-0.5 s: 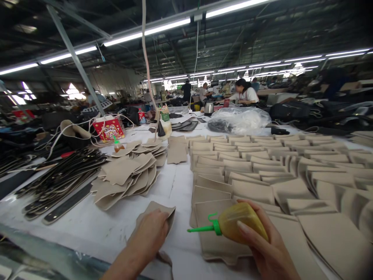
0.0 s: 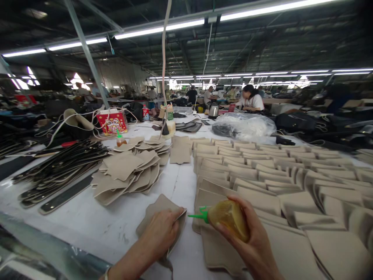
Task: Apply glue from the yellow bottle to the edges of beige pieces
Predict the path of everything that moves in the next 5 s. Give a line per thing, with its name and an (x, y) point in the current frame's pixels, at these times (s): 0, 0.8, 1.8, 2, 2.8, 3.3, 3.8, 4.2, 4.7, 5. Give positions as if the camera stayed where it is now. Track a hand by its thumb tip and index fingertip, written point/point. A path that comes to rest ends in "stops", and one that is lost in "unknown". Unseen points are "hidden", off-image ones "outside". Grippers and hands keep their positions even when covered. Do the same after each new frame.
yellow glue bottle with green nozzle: (226, 219) (214, 216) (215, 216) (216, 219) (208, 239) (216, 225) (214, 231) (216, 224) (216, 219) (215, 226)
left hand: (175, 221)/(185, 212) (176, 221)/(186, 214) (174, 224)/(183, 221) (174, 223)/(183, 218) (175, 225)/(181, 217) (175, 225)/(182, 219) stops
right hand: (221, 221)/(230, 199) (206, 217)/(214, 197) (209, 217)/(216, 200) (211, 220)/(217, 204) (206, 235)/(212, 215) (209, 229)/(216, 210) (210, 230)/(215, 209) (210, 229)/(214, 207) (211, 226)/(215, 206) (213, 230)/(213, 211)

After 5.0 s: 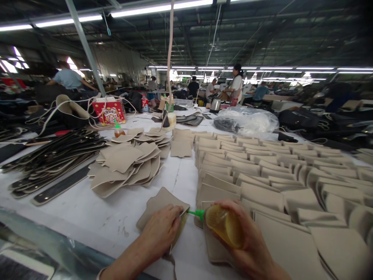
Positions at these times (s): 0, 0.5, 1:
yellow glue bottle with green nozzle: (223, 223) (222, 222) (224, 215)
right hand: (219, 227)/(221, 208) (218, 226)/(221, 206) (217, 219)/(225, 200)

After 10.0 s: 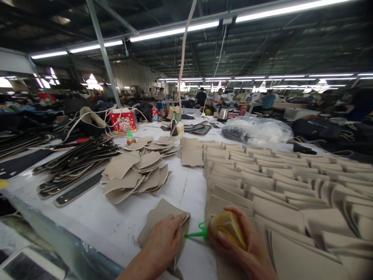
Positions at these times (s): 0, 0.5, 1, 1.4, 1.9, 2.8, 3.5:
yellow glue bottle with green nozzle: (226, 230) (222, 248) (221, 251) (221, 247) (222, 241) (225, 238) (224, 226)
right hand: (220, 234)/(226, 215) (219, 249)/(222, 224) (218, 251)/(222, 225) (218, 250)/(222, 224) (217, 247)/(222, 223) (219, 240)/(222, 215) (218, 229)/(224, 210)

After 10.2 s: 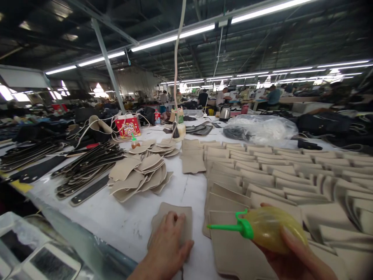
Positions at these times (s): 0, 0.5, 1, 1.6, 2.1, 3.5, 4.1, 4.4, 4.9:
yellow glue bottle with green nozzle: (273, 229) (263, 230) (338, 224) (222, 217) hidden (218, 243) (214, 249) (216, 242) (221, 229)
beige leather piece: (171, 229) (172, 227) (170, 221) stops
left hand: (185, 239)/(184, 216) (187, 234)/(184, 220) (177, 223)/(184, 222) (177, 228)/(191, 217) (179, 227)/(190, 222) (179, 226)/(188, 217) (179, 227)/(188, 219) (180, 226)/(189, 219) (181, 225)/(191, 218)
right hand: (284, 228)/(269, 212) (263, 228)/(263, 208) (339, 225)/(337, 198) (214, 216)/(223, 199) unknown

